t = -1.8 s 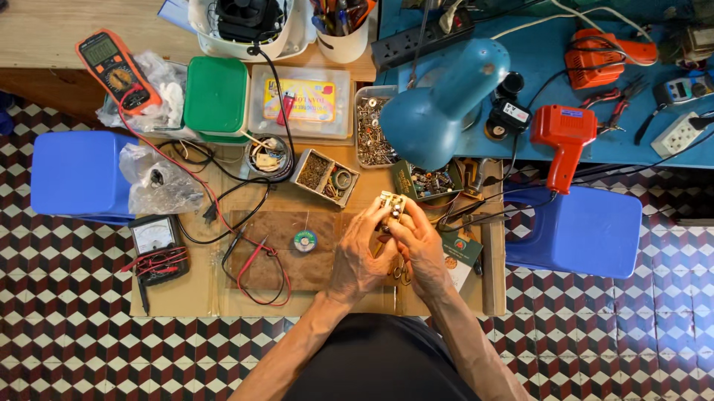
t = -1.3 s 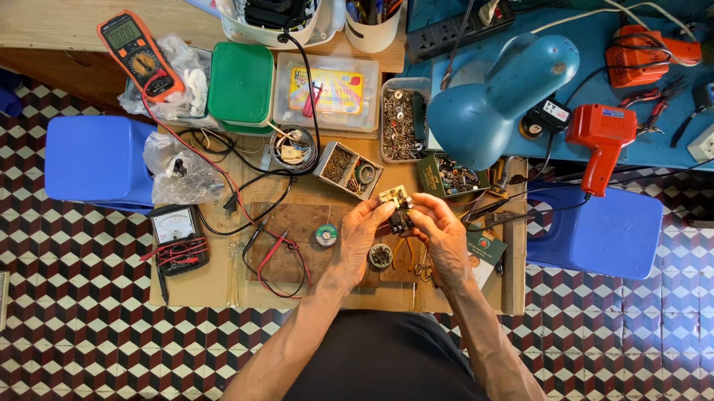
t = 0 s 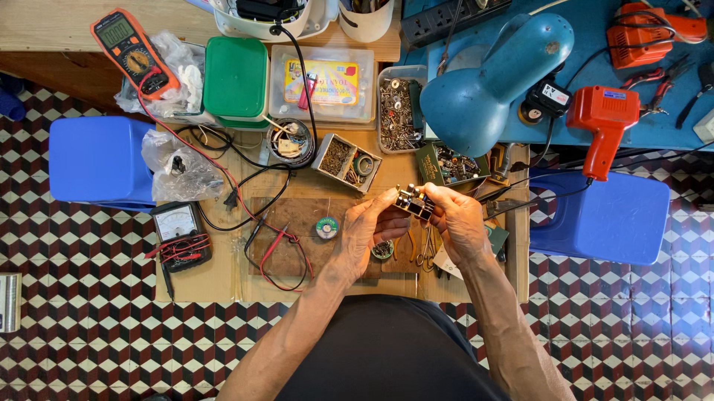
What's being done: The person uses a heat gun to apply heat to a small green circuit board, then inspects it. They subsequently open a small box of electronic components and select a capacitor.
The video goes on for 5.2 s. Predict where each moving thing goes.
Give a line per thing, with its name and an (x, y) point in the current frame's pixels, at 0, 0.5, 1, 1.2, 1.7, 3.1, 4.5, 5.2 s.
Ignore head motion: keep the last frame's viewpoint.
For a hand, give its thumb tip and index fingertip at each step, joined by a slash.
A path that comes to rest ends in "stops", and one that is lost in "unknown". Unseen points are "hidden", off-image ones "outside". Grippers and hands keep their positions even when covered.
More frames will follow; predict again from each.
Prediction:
small green circuit board: (414, 203) (406, 203) (411, 205) (410, 204) (401, 206) (396, 206) (396, 211) (397, 211)
left hand: (389, 196)/(401, 201) (387, 196)/(398, 200) (401, 201)/(403, 204) (399, 201)/(403, 204) (383, 194)/(393, 189) (381, 200)/(397, 199) (391, 207)/(398, 204) (392, 206)/(399, 205)
right hand: (434, 186)/(419, 190) (425, 196)/(415, 191) (431, 196)/(421, 193) (431, 197)/(421, 192) (419, 208)/(418, 195) (417, 204)/(422, 197) (415, 210)/(415, 200) (415, 212)/(415, 202)

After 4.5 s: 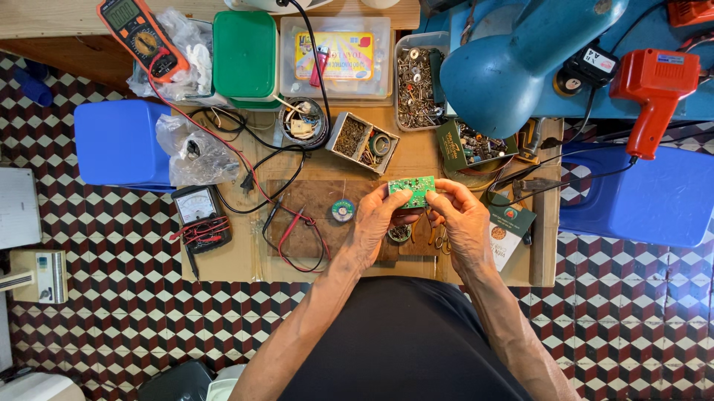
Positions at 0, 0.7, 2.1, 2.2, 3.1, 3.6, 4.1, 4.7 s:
small green circuit board: (412, 193) (413, 193) (411, 197) (416, 194) (312, 192) outside outside outside
black power cord with plug: (302, 154) (302, 154) (302, 154) (302, 154) (302, 154) (302, 154) (302, 154) (303, 191)
left hand: (405, 191)/(413, 188) (406, 190)/(414, 188) (394, 190)/(407, 183) (404, 201)/(406, 178) (310, 208)/(268, 179) outside (216, 137)/(238, 151) (262, 196)/(269, 198)
right hand: (431, 195)/(431, 183) (431, 197)/(432, 185) (433, 198)/(426, 187) (439, 194)/(429, 185) (332, 190)/(335, 168) (370, 182)/(379, 175) (327, 179)/(332, 176) (287, 211)/(300, 210)

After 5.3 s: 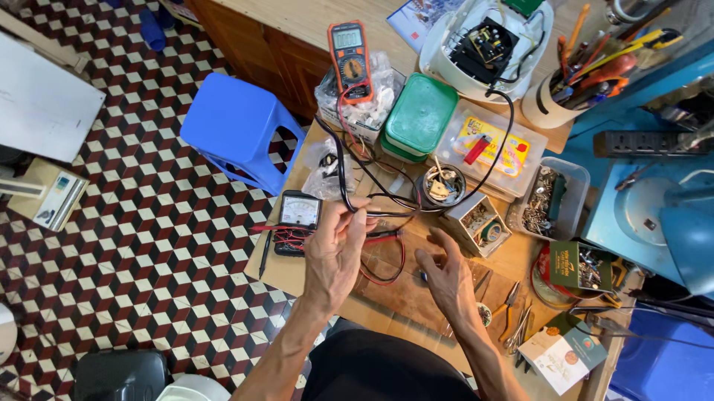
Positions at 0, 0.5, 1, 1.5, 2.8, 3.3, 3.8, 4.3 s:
black power cord with plug: (368, 213) (409, 159) (413, 207) (415, 229) (611, 34) outside outside outside
red and black multimeter test leads: (383, 235) (383, 235) (409, 230) (392, 281) (426, 226) (426, 220) (433, 205) (433, 205)
left hand: (362, 216)/(365, 204) (419, 124)/(454, 78) unknown
right hand: (422, 251)/(430, 236) (442, 225)/(454, 204) (415, 213)/(413, 216) (366, 210)/(361, 231) outside unknown

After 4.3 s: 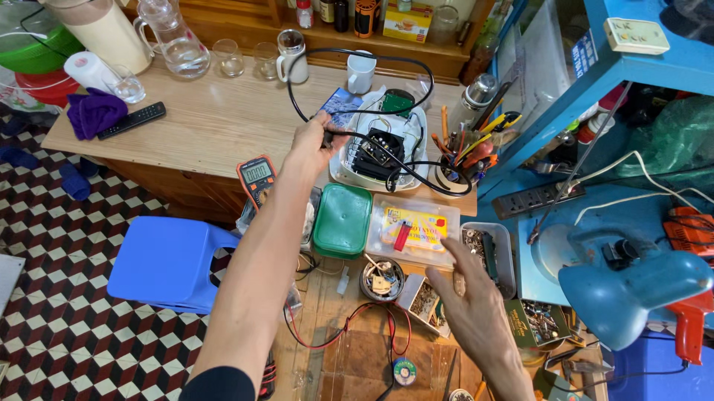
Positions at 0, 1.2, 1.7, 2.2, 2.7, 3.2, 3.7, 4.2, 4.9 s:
black power cord with plug: (351, 134) (364, 243) stops
clear plastic bag of small dark parts: (292, 296) (262, 283) (255, 297) (334, 339) (369, 362) (352, 347) (332, 270) stops
left hand: (326, 112)/(333, 122) (265, 302)/(239, 300) (245, 319)/(248, 318) (312, 372)/(324, 362) (374, 360)/(355, 338) (317, 317)/(322, 311) (322, 291)/(315, 276) (388, 282)/(402, 280) (435, 298)/(451, 286)
right hand: (434, 270)/(452, 237) (385, 369)/(387, 354) (381, 385)/(384, 372) (388, 379)/(380, 384) (381, 371)/(382, 366) (393, 364)/(388, 361) (379, 317)/(379, 303) (429, 378)/(437, 355) (531, 392)/(529, 363)

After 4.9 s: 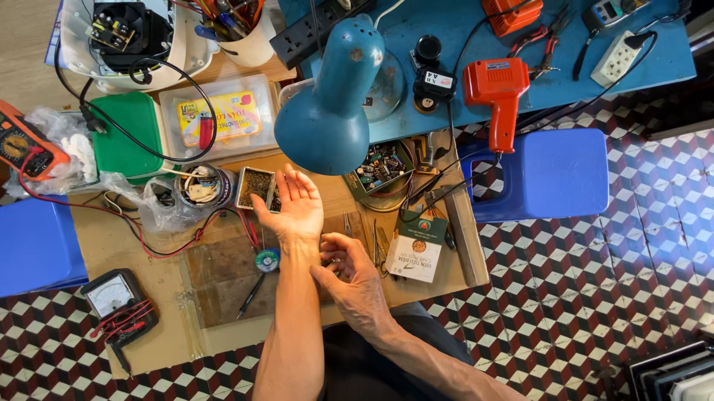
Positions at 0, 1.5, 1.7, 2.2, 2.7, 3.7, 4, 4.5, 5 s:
dark green box of capacitors: (378, 168) (225, 281) (218, 311) (251, 309) (297, 272) (296, 253) stops
small round tin of screws: (319, 264) (319, 264) (319, 264) (319, 264) (319, 264) hidden hidden (289, 185) (293, 191)
orange-handled needle-nose pliers: (345, 237) (345, 237) (345, 237) (345, 237) (345, 237) (370, 246) (362, 232) (346, 227) (332, 214)
left hand: (250, 193)/(280, 170) (225, 321)/(224, 310) (220, 349)/(218, 338) (250, 347)/(246, 336) (292, 307)/(288, 297) (341, 237)/(338, 211) (347, 228)/(347, 208) (288, 200)/(281, 175) (269, 240)/(252, 226)
right hand: (314, 271)/(323, 238) (335, 271)/(317, 250) (338, 263)/(320, 242) (322, 275)/(300, 264) (343, 280)/(330, 264) (371, 260)/(383, 246) (368, 253)/(381, 226) (370, 259)/(378, 236) (356, 258)/(362, 241)

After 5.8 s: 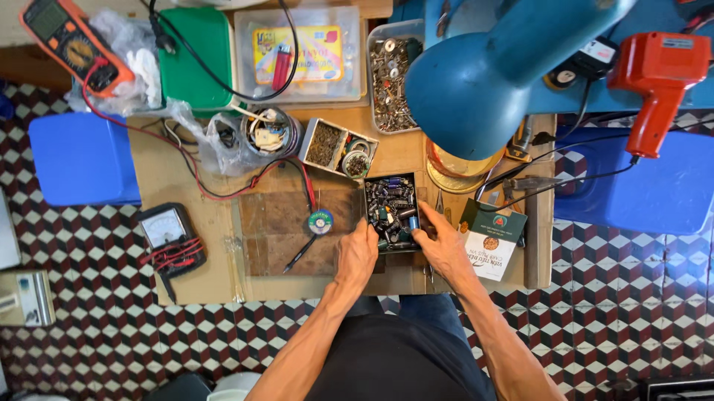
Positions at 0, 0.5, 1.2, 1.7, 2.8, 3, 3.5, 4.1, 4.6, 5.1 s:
dark green box of capacitors: (392, 211) (454, 190) (438, 179) (433, 191) (438, 205) (434, 208) (422, 211) (417, 208) (416, 206) (423, 203)
left hand: (371, 226)/(370, 223) (444, 195)/(454, 159) (438, 211)/(451, 176) (425, 185)/(424, 160) (428, 192)/(430, 177) (428, 188)/(430, 172) (422, 197)/(415, 179) (422, 198)/(417, 189) (428, 183)/(412, 181) (429, 189)/(430, 173)
right hand: (415, 227)/(421, 200) (466, 183)/(466, 163) (468, 178)/(454, 165) (463, 181)/(455, 161) (462, 198)/(450, 180) (456, 199)/(446, 181) (436, 212)/(439, 179) (431, 210)/(435, 177) (429, 207)/(430, 179) (436, 205)/(437, 178)

